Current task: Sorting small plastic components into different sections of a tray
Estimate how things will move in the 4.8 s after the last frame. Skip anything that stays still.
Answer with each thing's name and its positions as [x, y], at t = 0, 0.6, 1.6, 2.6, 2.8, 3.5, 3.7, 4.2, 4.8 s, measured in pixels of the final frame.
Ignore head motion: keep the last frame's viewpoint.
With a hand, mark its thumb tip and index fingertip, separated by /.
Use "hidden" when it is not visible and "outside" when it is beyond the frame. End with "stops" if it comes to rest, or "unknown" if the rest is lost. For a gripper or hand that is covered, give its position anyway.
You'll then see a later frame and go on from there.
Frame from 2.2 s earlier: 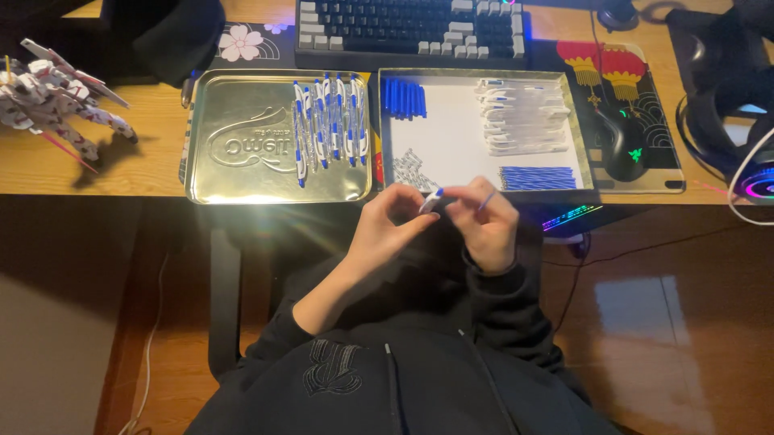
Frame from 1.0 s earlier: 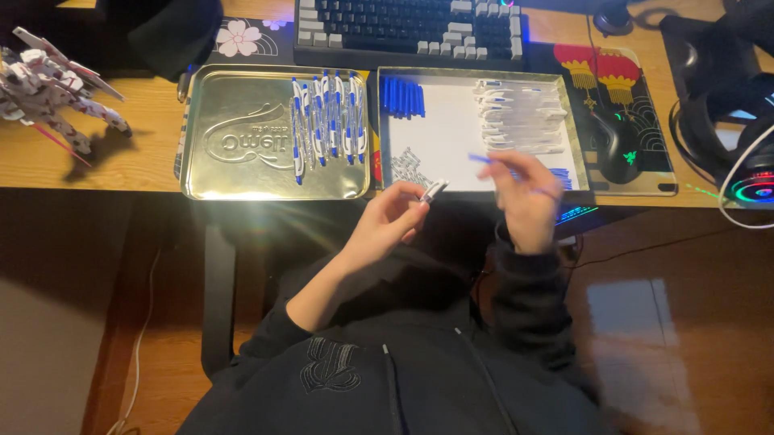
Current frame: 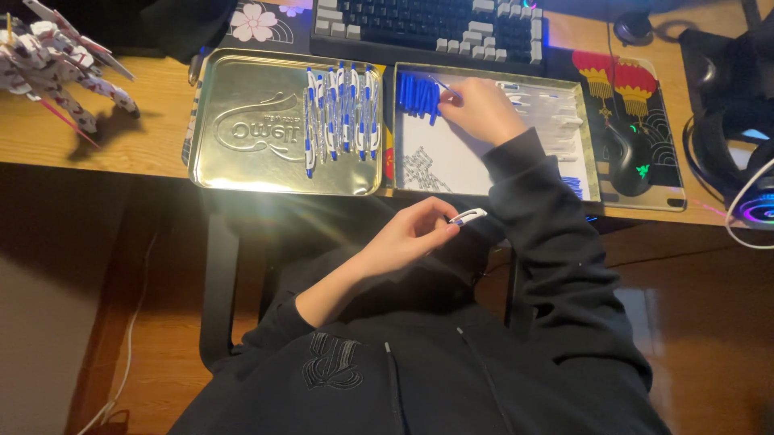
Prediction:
thin blue ink refill: [445, 88] [446, 87] hidden outside [698, 84] [583, 103] [606, 86] [545, 113] [494, 132]
clear pen barrel with white clip: [466, 219] [464, 217] [477, 177] [708, 92] [595, 93] [562, 96] [573, 108] [545, 127] hidden
thin blue ink refill: hidden hidden [426, 173] [460, 181] [457, 175] [457, 169] [457, 170] [459, 169] [467, 181]
left hand: [455, 229]/[455, 226] [454, 229]/[455, 226] [402, 177]/[409, 156] [447, 214]/[461, 209] [448, 211]/[460, 210] [448, 209]/[462, 210] [450, 209]/[462, 211] [450, 209]/[464, 212] [455, 215]/[468, 217]
right hand: [442, 104]/[445, 112] [431, 107]/[446, 110] [472, 183]/[469, 170] [701, 85]/[673, 60] [587, 98]/[613, 72] [561, 108]/[556, 106] [584, 92]/[564, 93] [541, 128]/[544, 126] [491, 159]/[483, 153]

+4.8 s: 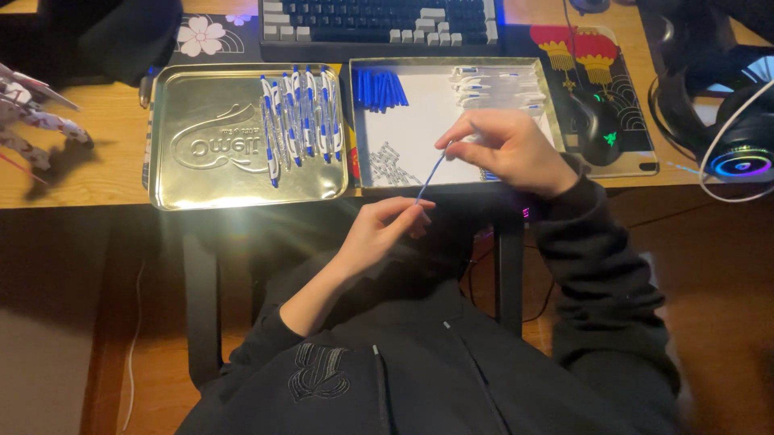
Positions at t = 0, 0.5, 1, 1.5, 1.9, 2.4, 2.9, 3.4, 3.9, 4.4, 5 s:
thin blue ink refill: [454, 120] [412, 142] [449, 125] [516, 131] [515, 143] [517, 143] [523, 144] [462, 186] [464, 187] [454, 199] [426, 227]
thin blue ink refill: [432, 173] [478, 245] [414, 160] [516, 169] hidden hidden hidden hidden hidden hidden hidden
clear pen barrel with white clip: [269, 130] [269, 130] [269, 130] [269, 130] [269, 130] [267, 130] [230, 122] [419, 199] [366, 208] [382, 187] [380, 190]
blue pen plunger: hidden hidden hidden hidden hidden hidden hidden hidden hidden [388, 171] [362, 169]
left hand: [419, 209]/[433, 209] [440, 262]/[448, 263] [406, 201]/[424, 201] [304, 155]/[316, 138] [254, 135]/[259, 123] [268, 138]/[264, 124] [232, 144]/[217, 117] [398, 217]/[404, 198] [363, 181]/[371, 168] [379, 185]/[390, 184] [384, 188]/[379, 169]
right hand: [443, 148]/[435, 144] [405, 165]/[407, 159] [424, 139]/[399, 132] [506, 142]/[499, 136] [505, 156]/[506, 152] [506, 151]/[511, 153] [500, 145]/[497, 150] [445, 181]/[430, 182] [455, 178]/[432, 174] [435, 187]/[421, 184] [397, 215]/[389, 204]

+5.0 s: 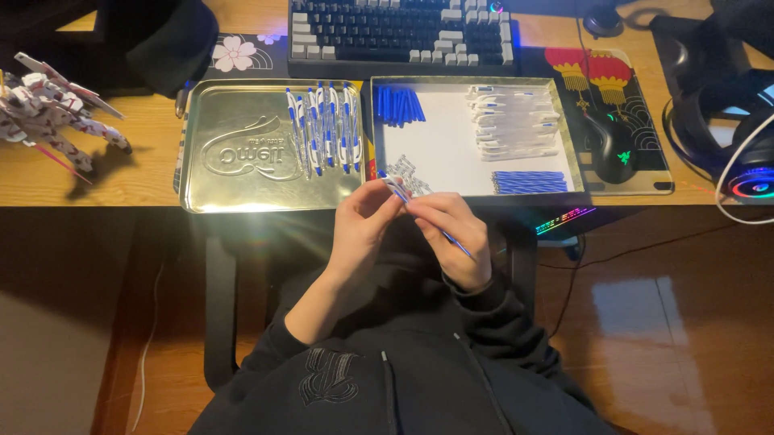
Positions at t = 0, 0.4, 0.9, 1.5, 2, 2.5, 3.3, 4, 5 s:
thin blue ink refill: [443, 231] [446, 227] [448, 225] [463, 218] [469, 227] [541, 235] [390, 99] [400, 110] [465, 152]
clear pen barrel with white clip: [399, 195] [395, 191] [402, 194] [413, 216] [425, 223] [443, 227] [445, 228] [422, 206] [412, 150]
blue pen plunger: [382, 175] [371, 175] [377, 179] [401, 202] [441, 218] [474, 221] [394, 92] hidden hidden
left hand: [403, 194]/[399, 176] [396, 191]/[386, 180] [401, 200]/[390, 189] [417, 216]/[412, 205] [431, 230]/[423, 219] [441, 239]/[446, 229] [442, 241]/[448, 228] [424, 215]/[430, 198] [391, 192]/[395, 186]
right hand: [415, 219]/[407, 208] [419, 212]/[410, 205] [425, 213]/[417, 207] [437, 214]/[425, 210] [428, 222]/[426, 212] [501, 217]/[481, 210] [392, 111]/[390, 85] [387, 112]/[384, 104] [407, 159]/[392, 152]

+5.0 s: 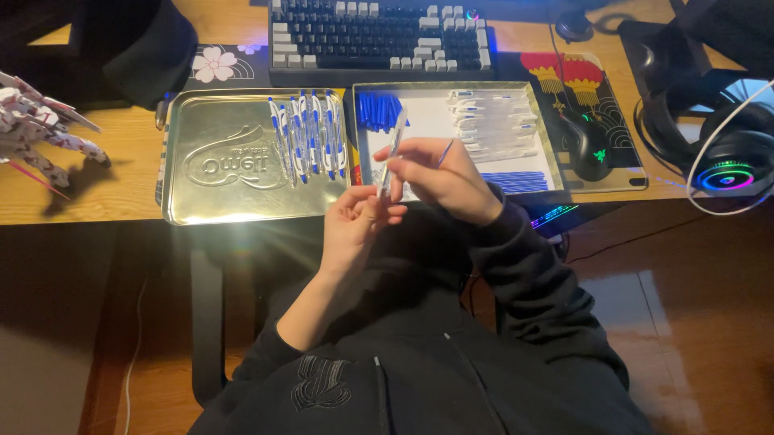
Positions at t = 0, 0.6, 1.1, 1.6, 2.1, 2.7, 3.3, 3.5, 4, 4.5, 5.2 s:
thin blue ink refill: [444, 153] [479, 142] [496, 136] [499, 140] [503, 148] [450, 152] [413, 155] [402, 153] [513, 154] stops
clear pen barrel with white clip: [392, 153] [551, 49] [499, 120] hidden hidden hidden hidden hidden hidden hidden hidden
thin blue ink refill: hidden [395, 168] [393, 166] [406, 172] [436, 187] [471, 240] [465, 231] hidden hidden hidden hidden
left hand: [374, 196]/[378, 190] [380, 197]/[389, 196] [377, 195]/[386, 192] [385, 199]/[394, 196] [405, 213]/[414, 211] [433, 249]/[441, 249] [430, 245]/[437, 242] [397, 207]/[404, 204] [378, 198]/[388, 185] [288, 147]/[295, 135] [269, 159]/[265, 148]
right hand: [388, 162]/[373, 156] [539, 57]/[533, 58] [499, 133]/[495, 130] [485, 135]/[478, 129] [449, 161]/[446, 155] [419, 144]/[414, 135] [399, 167]/[395, 167] [410, 147]/[391, 142] [483, 152]/[475, 148] [503, 170]/[506, 164] [506, 163]/[502, 156]

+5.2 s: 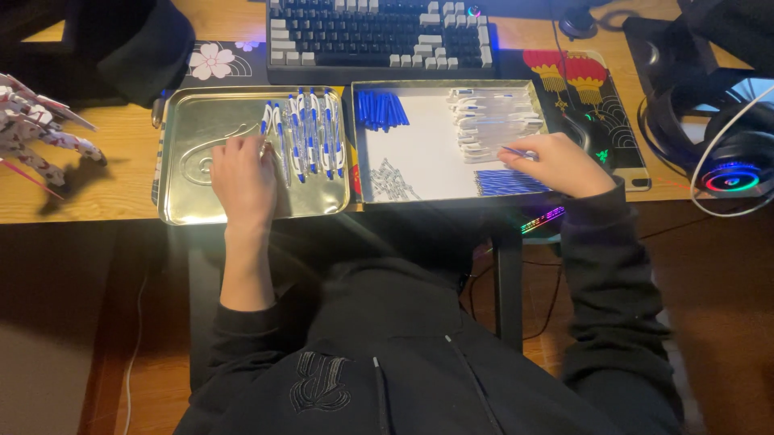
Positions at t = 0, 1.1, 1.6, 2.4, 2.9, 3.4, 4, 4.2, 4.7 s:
thin blue ink refill: [518, 152] hidden [449, 210] [448, 209] [437, 225] [446, 221] [487, 214] [445, 214] [480, 230]
clear pen barrel with white clip: [264, 135] [412, 228] [405, 212] [396, 226] [392, 221] [391, 217] [395, 223] [404, 228] [414, 234]
blue pen plunger: hidden hidden [414, 201] [389, 189] [367, 179] [375, 194] [390, 201] [413, 219] [434, 225]
left hand: [266, 156]/[263, 144] [416, 237]/[421, 222] [398, 208]/[410, 213] [400, 214]/[400, 199] [387, 201]/[381, 187] [399, 218]/[392, 201] [405, 221]/[400, 208] [413, 234]/[403, 220] [421, 240]/[414, 227]
right hand: [507, 160]/[503, 153] [422, 213]/[414, 206] [465, 192]/[439, 207] [426, 200]/[419, 199] [412, 213]/[404, 211] [419, 211]/[405, 208] [466, 199]/[435, 191] [412, 225]/[409, 210] [435, 222]/[434, 214]

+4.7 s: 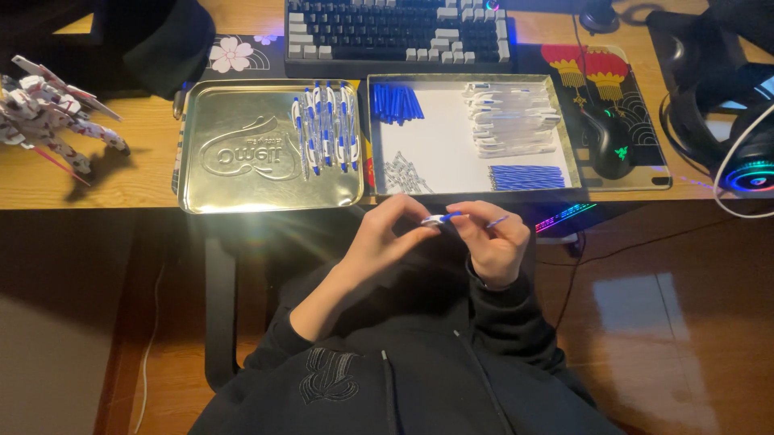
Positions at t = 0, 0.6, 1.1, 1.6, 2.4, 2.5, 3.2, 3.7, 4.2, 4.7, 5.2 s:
thin blue ink refill: [496, 222] [473, 207] [467, 205] [458, 145] [443, 42] [438, 72] [497, 130] [560, 90] [585, 61] [537, 95] hidden
clear pen barrel with white clip: [432, 221] [417, 215] [420, 220] [383, 184] [380, 175] [387, 183] [439, 157] [519, 75] [550, 60] [533, 112] [524, 112]
blue pen plunger: [450, 216] [438, 218] [438, 176] [438, 128] [396, 90] stops
thin blue ink refill: hidden hidden hidden hidden hidden hidden [403, 169] [425, 183] [414, 171] [421, 167] [428, 176]
left hand: [436, 231]/[429, 218] [434, 228]/[435, 219] [424, 232]/[432, 221] [397, 190]/[404, 183] [377, 181]/[408, 188] [385, 187]/[413, 187] [384, 184]/[386, 173] [418, 207]/[435, 204] [411, 201]/[427, 201] [413, 203]/[430, 203] [419, 205]/[434, 205]
right hand: [451, 213]/[450, 206] [443, 205]/[441, 202] [437, 212]/[437, 205] [451, 129]/[451, 121] [438, 53]/[425, 70] [433, 83]/[421, 96] [451, 149]/[450, 140] [505, 82]/[493, 80] [552, 60]/[539, 59] [528, 105]/[533, 80] [434, 153]/[425, 143]

